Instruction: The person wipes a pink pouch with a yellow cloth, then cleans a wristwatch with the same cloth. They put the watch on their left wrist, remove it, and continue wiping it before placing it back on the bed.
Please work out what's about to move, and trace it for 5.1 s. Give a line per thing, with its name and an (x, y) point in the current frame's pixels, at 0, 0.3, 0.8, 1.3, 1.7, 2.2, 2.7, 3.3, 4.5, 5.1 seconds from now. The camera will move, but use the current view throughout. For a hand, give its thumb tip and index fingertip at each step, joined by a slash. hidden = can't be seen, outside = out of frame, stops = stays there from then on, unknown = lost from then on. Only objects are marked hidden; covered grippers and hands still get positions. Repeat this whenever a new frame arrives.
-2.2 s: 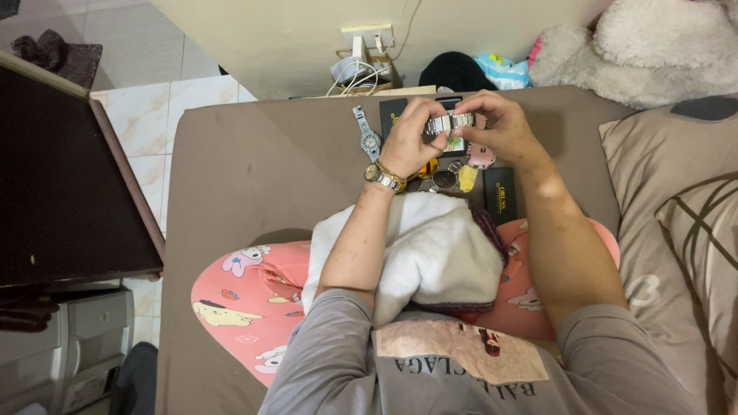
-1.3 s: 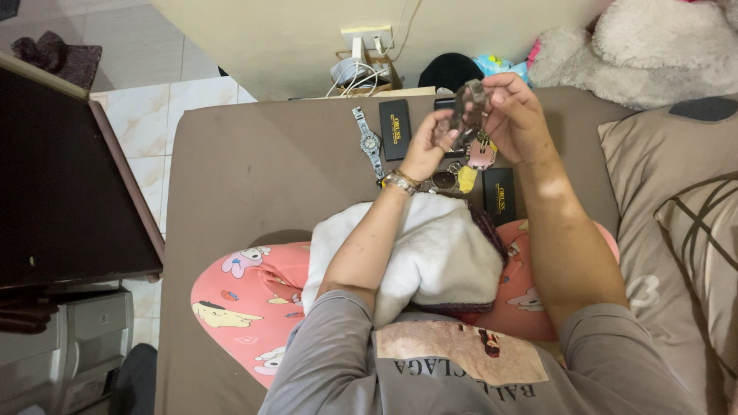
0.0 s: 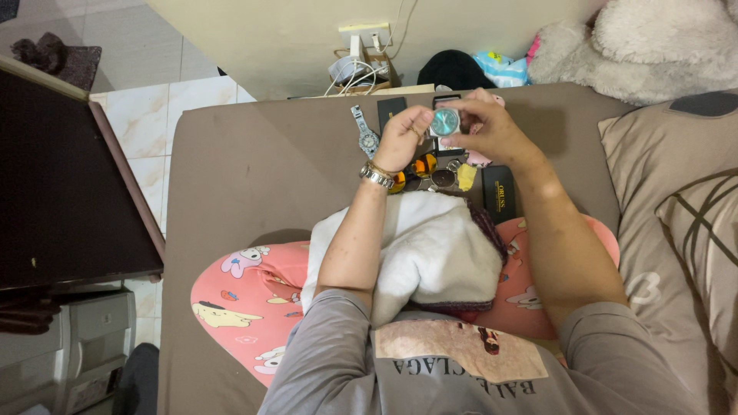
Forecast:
silver metal wristwatch with green dial: (445, 121) (440, 124) (448, 104) (420, 114) (452, 122) (483, 130) (504, 135) (520, 154) (542, 152) (547, 149)
left hand: (429, 113)/(437, 123) (430, 111)/(427, 115) (437, 111)/(433, 107) (410, 102)/(415, 107) (447, 115)/(446, 106) (477, 131)/(478, 115) (496, 143)/(493, 132) (507, 156)/(505, 150) (503, 168)/(507, 162) (504, 170)/(505, 161)
right hand: (446, 143)/(443, 105) (436, 145)/(437, 117) (446, 114)/(450, 97) (435, 137)/(425, 135) (427, 138)/(421, 118) (435, 129)/(436, 87) (456, 103)/(448, 89) (459, 111)/(448, 98) (495, 79)/(497, 64) (515, 66)/(512, 57)

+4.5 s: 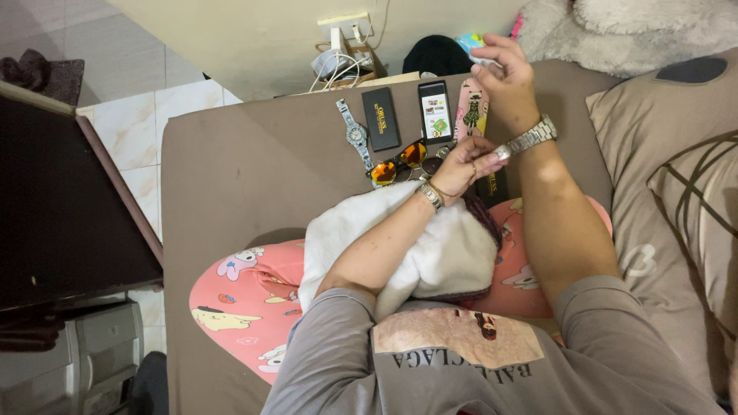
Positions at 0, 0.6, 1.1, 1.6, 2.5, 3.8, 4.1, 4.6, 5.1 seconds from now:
silver metal wristwatch with green dial: (529, 138) (534, 135) (533, 136) (529, 137) (519, 144) (495, 145) (494, 143) (492, 145) (505, 141)
left hand: (492, 157)/(495, 151) (493, 160)/(494, 150) (495, 154)/(491, 151) (493, 148)/(491, 139) (495, 160)/(487, 141) (501, 159)/(488, 136) (501, 156)/(485, 134) (486, 159)/(475, 135) (439, 123)/(434, 104)
right hand: (476, 69)/(477, 53) (496, 54)/(492, 44) (496, 55)/(490, 45) (487, 57)/(483, 50) (464, 70)/(462, 61) (432, 121)/(423, 106) (429, 123)/(421, 108) (430, 131)/(421, 104) (439, 101)/(430, 84)

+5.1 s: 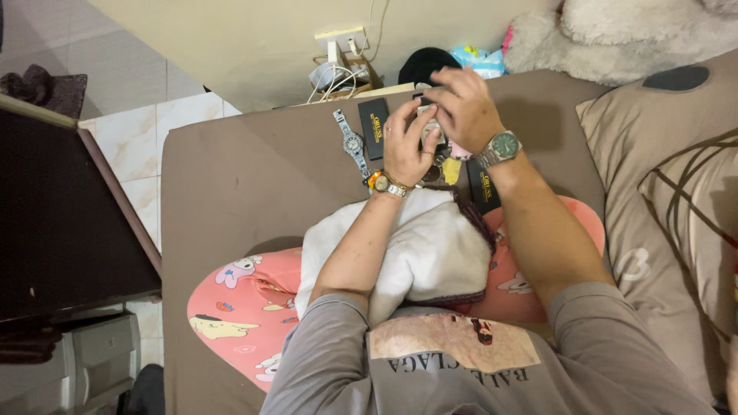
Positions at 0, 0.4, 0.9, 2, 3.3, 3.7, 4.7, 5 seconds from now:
left hand: (437, 130)/(432, 111) (429, 136)/(429, 127) (427, 140)/(427, 131) (433, 131)/(433, 129) (487, 162)/(478, 148) (486, 162)/(477, 148) (493, 166)/(480, 144) (492, 164)/(481, 149)
right hand: (437, 109)/(428, 93) (433, 131)/(427, 122) (431, 130)/(426, 123) (465, 77)/(462, 68) (471, 77)/(471, 71) stops

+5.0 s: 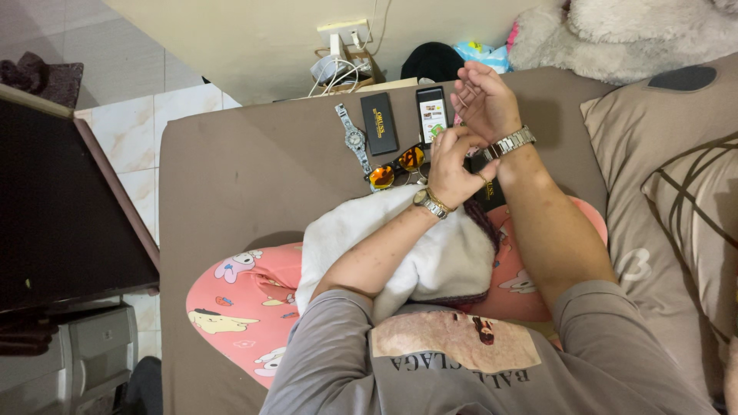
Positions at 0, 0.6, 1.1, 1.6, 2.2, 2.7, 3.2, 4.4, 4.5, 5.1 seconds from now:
silver metal wristwatch with green dial: (507, 144) (506, 145) (510, 143) (508, 143) (469, 170) (457, 180) (465, 152) (406, 113) (411, 108) (446, 90)
left hand: (496, 162)/(484, 146) (493, 161)/(481, 146) (483, 164)/(473, 147) (463, 145)/(466, 146) (417, 123)/(459, 144) (418, 138)/(437, 137) (480, 162)/(471, 143) (398, 100)/(396, 99) (397, 100)/(399, 98) (443, 130)/(436, 106)
right hand: (474, 73)/(473, 65) (472, 74)/(468, 66) (481, 69)/(478, 60) (471, 72)/(466, 67) (382, 181)/(384, 173) (421, 200)/(429, 188) (450, 127)/(431, 121) (426, 137)/(418, 125) (426, 129)/(417, 117) (456, 85)/(454, 69)

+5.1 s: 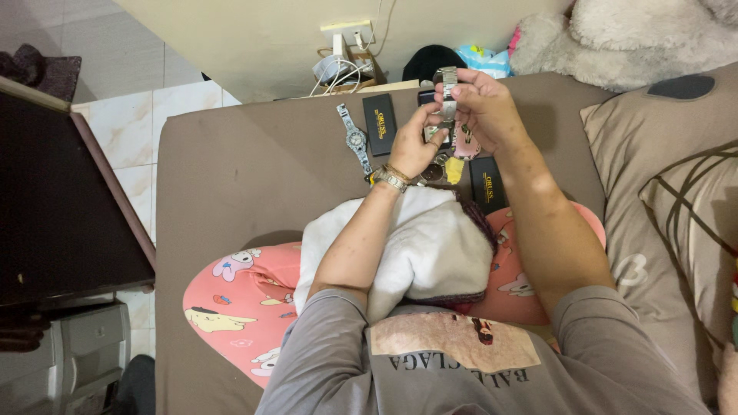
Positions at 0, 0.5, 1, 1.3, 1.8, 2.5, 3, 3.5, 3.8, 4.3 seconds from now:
silver metal wristwatch with green dial: (447, 93) (454, 102) (446, 101) (451, 97) (434, 105) (429, 102) (414, 118) (441, 108) stops
left hand: (444, 133)/(437, 109) (447, 132)/(442, 112) (443, 129)/(442, 109) (447, 135)/(449, 112) (436, 121)/(430, 111) (431, 117)/(424, 106) (397, 99)/(409, 110) (438, 128)/(436, 119) stops
right hand: (457, 89)/(455, 72) (463, 83)/(468, 70) (456, 89)/(456, 78) (461, 89)/(466, 67) (447, 99)/(440, 87) (434, 115)/(434, 87) (424, 135)/(422, 122) (449, 92)/(441, 102) (450, 91)/(448, 93) (454, 89)/(449, 88)

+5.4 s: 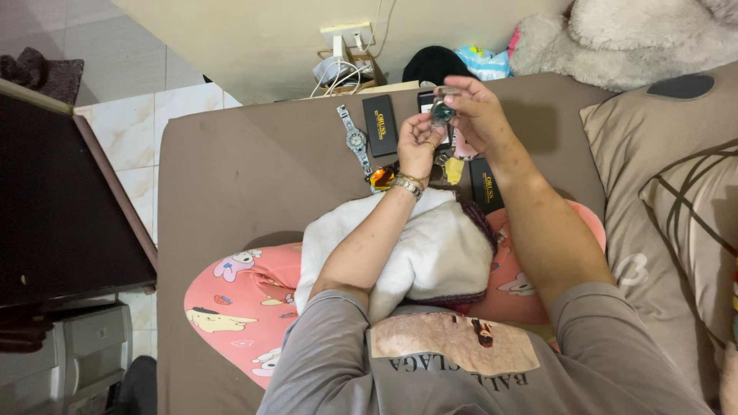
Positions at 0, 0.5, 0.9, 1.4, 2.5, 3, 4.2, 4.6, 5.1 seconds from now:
silver metal wristwatch with green dial: (442, 111) (439, 107) (443, 109) (445, 109) (434, 116) (433, 128) (430, 122) stops
left hand: (441, 130)/(429, 116) (440, 129)/(429, 117) (443, 131)/(437, 118) (442, 133)/(439, 123) (429, 140)/(428, 133) (422, 143)/(420, 140) (431, 154)/(434, 150) (431, 156)/(433, 151) (409, 136)/(412, 132)
right hand: (452, 97)/(451, 83) (451, 91)/(449, 90) (451, 91)/(452, 83) (452, 89)/(452, 91) (441, 103)/(440, 99) (431, 116)/(434, 108) (433, 134)/(429, 111) (432, 136)/(428, 111) (445, 150)/(444, 153)

